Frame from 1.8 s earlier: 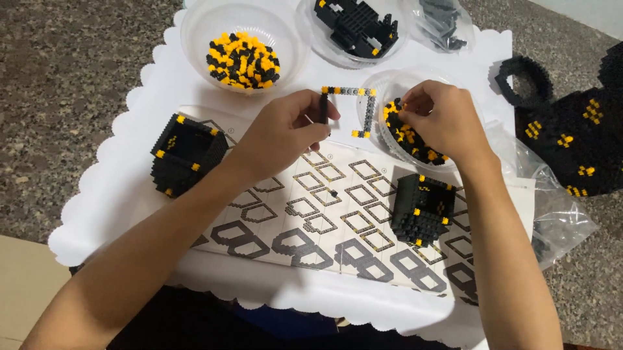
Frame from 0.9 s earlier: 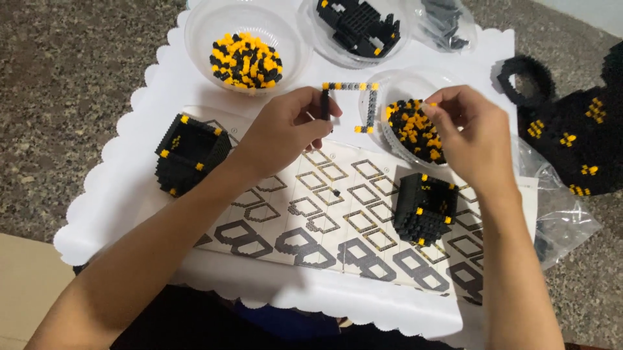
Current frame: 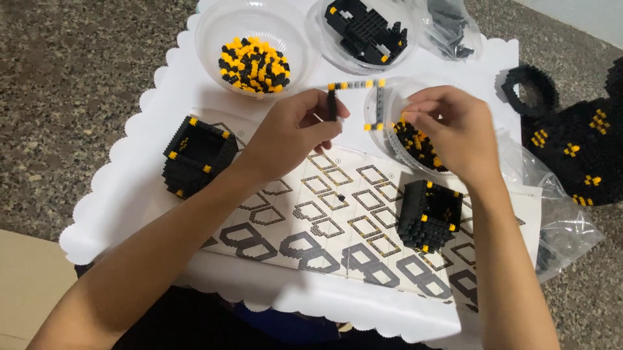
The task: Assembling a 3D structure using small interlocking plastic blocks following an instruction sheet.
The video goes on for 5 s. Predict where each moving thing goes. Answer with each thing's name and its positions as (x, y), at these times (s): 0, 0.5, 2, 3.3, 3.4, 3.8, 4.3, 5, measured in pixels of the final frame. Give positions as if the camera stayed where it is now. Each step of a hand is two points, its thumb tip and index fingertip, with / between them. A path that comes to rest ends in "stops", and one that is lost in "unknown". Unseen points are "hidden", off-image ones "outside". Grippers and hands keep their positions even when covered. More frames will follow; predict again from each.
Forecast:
black and yellow square brick frame: (356, 105) (393, 127) (335, 171) (336, 169) (338, 170) (337, 168) (336, 169) (333, 177)
small white plastic hammer: hidden hidden hidden (325, 172) (334, 168) (327, 168) (323, 187) (295, 155)
tiny yellow brick: (403, 119) (371, 148) (321, 181) (318, 181) (318, 181) (318, 178) (316, 181) (315, 185)
left hand: (339, 126)/(346, 116) (359, 149)/(373, 124) (320, 174)/(319, 147) (299, 193)/(297, 193) (310, 189)/(320, 173) (302, 191)/(317, 170) (305, 201)/(306, 188) (282, 168)/(286, 163)
right hand: (406, 116)/(406, 102) (376, 150)/(390, 137) (354, 170)/(355, 143) (349, 186)/(344, 152) (348, 188)/(344, 153) (348, 186)/(344, 151) (347, 188)/(342, 155) (352, 190)/(346, 153)

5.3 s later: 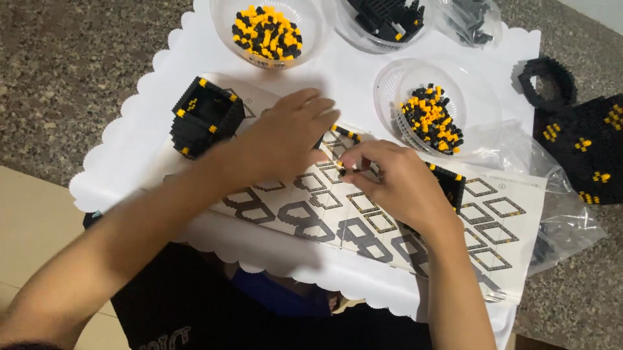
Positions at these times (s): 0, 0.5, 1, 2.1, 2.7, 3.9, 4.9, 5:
black and yellow square brick frame: (340, 145) (348, 117) (356, 78) (378, 99) (382, 107) (384, 107) (379, 102) (372, 83)
tiny black brick: (342, 172) (336, 166) (327, 172) (363, 121) (364, 126) (368, 128) (348, 97) (346, 94)
tiny yellow brick: (321, 139) (329, 119) (337, 98) (353, 117) (357, 121) hidden hidden hidden
left hand: (325, 157)/(335, 119) (333, 112)/(340, 91) (339, 80)/(344, 61) (352, 109)/(367, 94) (355, 115)/(367, 91) (362, 117)/(369, 94) (357, 118)/(363, 102) (351, 100)/(354, 85)
right hand: (353, 177)/(343, 165) (338, 167)/(333, 159) (325, 178)/(323, 157) (365, 129)/(369, 116) (364, 129)/(376, 117) (364, 130)/(377, 114) (351, 138)/(368, 114) (351, 140)/(363, 119)

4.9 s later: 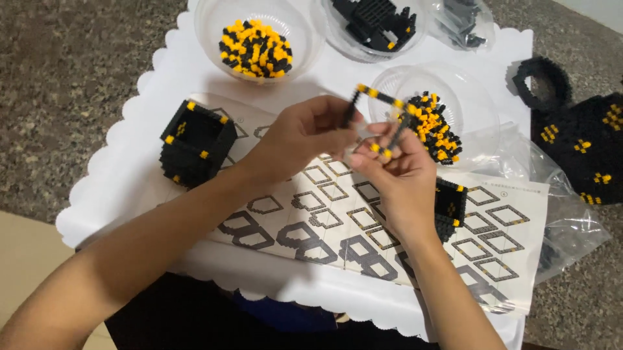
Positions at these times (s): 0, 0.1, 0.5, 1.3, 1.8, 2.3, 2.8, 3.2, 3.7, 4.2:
black and yellow square brick frame: (378, 120) (369, 101) (343, 71) (343, 72) (342, 74) (340, 72) (340, 73) (384, 111) (390, 108) (397, 101)
tiny black brick: (346, 112) (344, 109) (334, 95) (335, 97) (334, 98) (332, 95) (332, 96) hidden hidden hidden
left hand: (356, 139)/(361, 120) (349, 120)/(351, 103) (330, 93)/(331, 79) (330, 91)/(332, 84) (326, 93)/(326, 83) (326, 92)/(326, 83) (326, 92)/(327, 84) (364, 133)/(369, 113) (257, 67)/(276, 76) (259, 55)/(275, 66)
right hand: (350, 157)/(367, 130) (350, 159)/(362, 137) (472, 131)/(467, 121) (445, 120)/(437, 110) (413, 135)/(406, 110) (451, 109)/(442, 105) (475, 102)/(472, 85) (440, 113)/(424, 98) (418, 109)/(406, 118) (425, 105)/(415, 112)

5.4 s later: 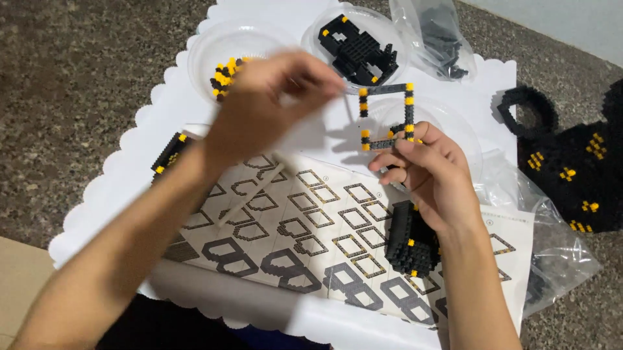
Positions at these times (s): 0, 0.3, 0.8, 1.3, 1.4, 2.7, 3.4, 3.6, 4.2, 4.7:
black and yellow square brick frame: (386, 117) (374, 135) (359, 154) (352, 159) (351, 159) (350, 167) (351, 161) (351, 162) (346, 166) (339, 189)
tiny black brick: (343, 90) (349, 128) (350, 138) (351, 139) (351, 139) (353, 147) hidden hidden hidden hidden
left hand: (335, 93)/(340, 88) (350, 139)/(349, 124) (353, 142)/(352, 129) (352, 144)/(345, 138) (352, 145)/(344, 140) (352, 149)/(346, 149) (340, 143)/(346, 131) (339, 143)/(346, 132) (348, 149)/(345, 139) (322, 178)/(317, 167)
right hand: (398, 146)/(408, 151) (357, 171)/(361, 153) (372, 144)/(371, 129) (370, 147)/(372, 141) (371, 148)/(372, 143) (365, 149)/(363, 134) (369, 144)/(364, 141) (369, 143)/(366, 142) (360, 150)/(359, 146) (333, 171)/(342, 156)

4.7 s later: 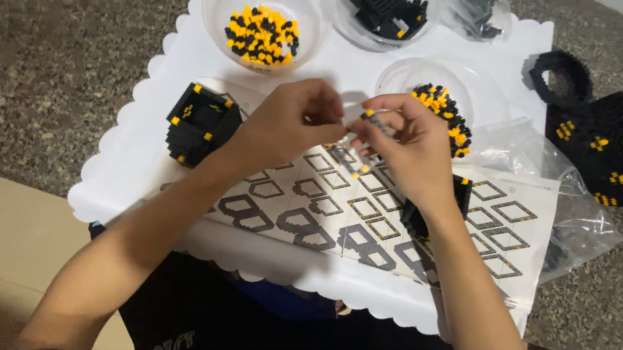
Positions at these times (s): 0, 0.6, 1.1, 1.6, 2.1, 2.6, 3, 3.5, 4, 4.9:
black and yellow square brick frame: (360, 145) (344, 155) (344, 154) (346, 159) (350, 157) (347, 154) stops
small white plastic hammer: hidden (294, 131) (315, 153) (330, 143) (275, 159) stops
small white plastic hammer: hidden hidden hidden hidden hidden hidden hidden hidden (228, 164) (332, 138)
left hand: (343, 132)/(339, 120) (265, 153)/(284, 132) (302, 167)/(307, 159) (299, 153)/(309, 148) (287, 180)/(299, 176) (240, 178)/(246, 150) (208, 12)/outside unknown
right hand: (355, 125)/(365, 109) (335, 183)/(341, 119) (339, 178)/(337, 128) (342, 179)/(345, 127) (342, 177)/(346, 125) (338, 180)/(340, 131) (339, 182)/(339, 132) (338, 174)/(339, 127) (339, 175)/(339, 122) (337, 179)/(332, 122)

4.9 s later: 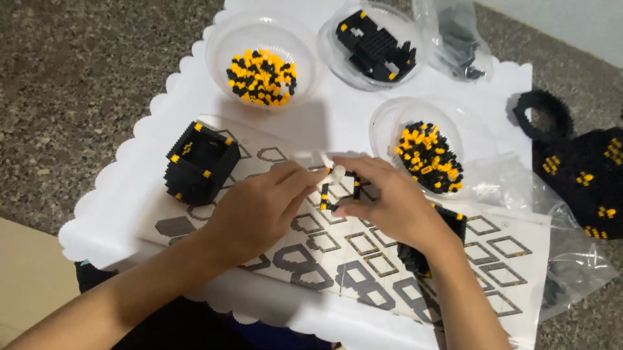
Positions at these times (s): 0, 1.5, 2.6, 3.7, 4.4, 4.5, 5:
black and yellow square brick frame: (341, 190) (359, 103) (364, 151) (361, 166) (361, 165) (360, 166) (361, 155)
hollow black brick structure with yellow corners: (433, 237) (433, 237) (352, 189) stops
left hand: (311, 189)/(325, 173) (347, 112)/(347, 85) (347, 149)/(358, 133) (352, 161)/(350, 140) (350, 190)/(361, 144) (348, 189)/(362, 143) (343, 173)/(360, 124)
right hand: (335, 214)/(330, 159) (424, 255)/(473, 220) (341, 201)/(389, 146) (359, 186)/(385, 150) (357, 188)/(386, 152) stops

